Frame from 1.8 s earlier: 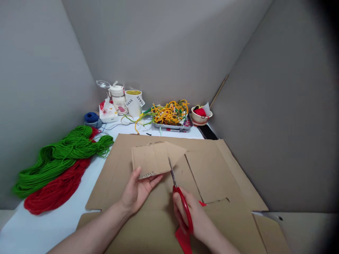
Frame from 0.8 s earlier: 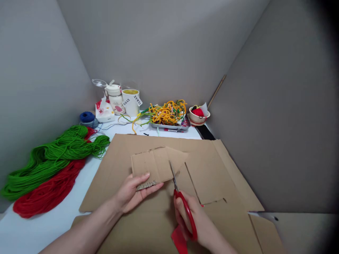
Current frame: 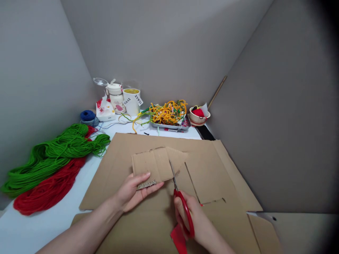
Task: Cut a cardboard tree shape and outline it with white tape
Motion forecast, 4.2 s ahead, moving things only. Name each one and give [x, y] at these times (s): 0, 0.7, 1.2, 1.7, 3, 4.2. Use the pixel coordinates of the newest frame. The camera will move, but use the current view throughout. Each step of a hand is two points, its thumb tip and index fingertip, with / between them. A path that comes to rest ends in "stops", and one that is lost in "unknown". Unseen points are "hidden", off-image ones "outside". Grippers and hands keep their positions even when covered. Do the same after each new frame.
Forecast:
red-handled scissors: [179, 196] [179, 199] [172, 200] hidden [182, 200] [182, 200]
cardboard tree cutout: [156, 164] [149, 158] [152, 162] [153, 162] [160, 163] [160, 163]
left hand: [151, 174]/[154, 162] [145, 166]/[153, 164] [150, 173]/[161, 180] [153, 173]/[150, 160] [162, 174]/[157, 162] [162, 175]/[156, 162]
right hand: [173, 194]/[177, 207] [177, 203]/[175, 214] [170, 201]/[169, 213] unknown

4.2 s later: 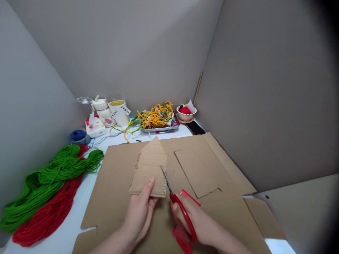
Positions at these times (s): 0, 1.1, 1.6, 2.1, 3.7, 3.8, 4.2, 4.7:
red-handled scissors: [174, 199] [176, 205] stops
cardboard tree cutout: [151, 168] [152, 181] [152, 181] [149, 185] [153, 194] stops
left hand: [153, 178]/[148, 167] [154, 179]/[157, 173] [154, 179]/[157, 174] [152, 173]/[152, 171] [154, 172]/[155, 173] stops
right hand: [171, 202]/[175, 216] [170, 211]/[174, 219] [172, 205]/[175, 222] [165, 214]/[172, 224] [164, 212]/[175, 222] [165, 212]/[174, 223] [169, 209]/[178, 222] [166, 210]/[175, 223]

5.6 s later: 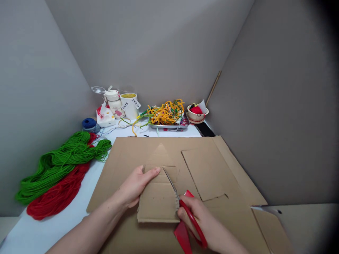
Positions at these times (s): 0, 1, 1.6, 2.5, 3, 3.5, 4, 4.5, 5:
red-handled scissors: [183, 205] [180, 204] [181, 203] [183, 205] [183, 204] [182, 207] [195, 196] [201, 183] [198, 183]
cardboard tree cutout: [159, 189] [158, 189] [158, 189] [163, 199] [163, 200] [155, 182] [153, 171] [166, 196] [165, 201]
left hand: [161, 168]/[161, 168] [161, 169]/[160, 170] [160, 170]/[160, 170] [168, 178]/[168, 178] [167, 177]/[168, 178] [157, 163]/[158, 164] [151, 156]/[150, 156] [167, 175]/[170, 174] [167, 176]/[170, 175]
right hand: [173, 210]/[181, 221] [173, 204]/[181, 219] [173, 205]/[183, 217] [176, 211]/[179, 220] [176, 208]/[180, 218] [175, 216]/[182, 219] [187, 200]/[195, 204] [182, 186]/[190, 184] [180, 186]/[190, 184]

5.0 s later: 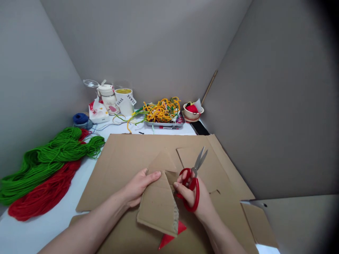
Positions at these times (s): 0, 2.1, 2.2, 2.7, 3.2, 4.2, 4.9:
red-handled scissors: [192, 179] [175, 197] [175, 196] stops
cardboard tree cutout: [159, 198] [145, 199] [144, 199] [147, 190] [145, 190] [144, 188] [145, 187]
left hand: [161, 173]/[164, 172] [155, 182]/[159, 178] [153, 181]/[158, 179] [150, 172]/[154, 177] [150, 173]/[154, 177] [148, 171]/[155, 174] [148, 170]/[153, 173]
right hand: [174, 182]/[184, 180] [171, 208]/[181, 215] [171, 204]/[179, 215] [172, 200]/[178, 210] [171, 202]/[177, 211] [170, 195]/[176, 209] [171, 196]/[177, 208]

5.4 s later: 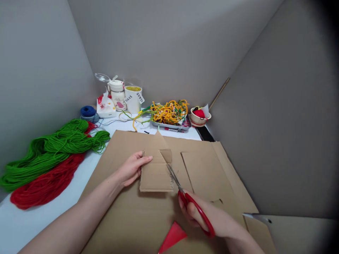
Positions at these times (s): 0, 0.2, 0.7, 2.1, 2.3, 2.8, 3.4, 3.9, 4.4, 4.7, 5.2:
red-handled scissors: [185, 197] [188, 195] hidden [189, 196] [192, 199] [204, 179] [204, 176] [200, 175] [197, 177] [196, 179] [205, 174]
cardboard tree cutout: [156, 167] [156, 167] [169, 190] [171, 195] [165, 178] [176, 196] [169, 189] [166, 185] [165, 184] [165, 185] [176, 166]
small red-backed cardboard scrap: hidden hidden hidden hidden hidden hidden [186, 177] [185, 174] [177, 168] stops
left hand: [153, 159]/[156, 156] [154, 159]/[155, 157] [168, 177]/[169, 174] [168, 177]/[172, 175] [161, 167]/[165, 163] [171, 185]/[175, 178] [163, 169]/[166, 165] [164, 173]/[162, 161] [164, 173]/[163, 162] [164, 171]/[163, 163] [166, 177]/[165, 168]

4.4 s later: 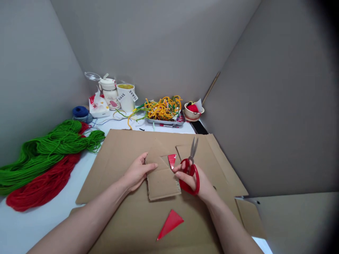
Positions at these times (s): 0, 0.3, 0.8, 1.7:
red-handled scissors: [190, 167] [190, 168] [198, 163] [194, 172]
cardboard tree cutout: [161, 176] [161, 177] [170, 158] [170, 193]
left hand: [159, 165]/[158, 155] [159, 164]/[159, 157] [161, 169]/[161, 162] [157, 173]/[160, 165]
right hand: [177, 172]/[184, 170] [174, 175]/[181, 172] [182, 164]/[189, 164] [186, 183]/[189, 178]

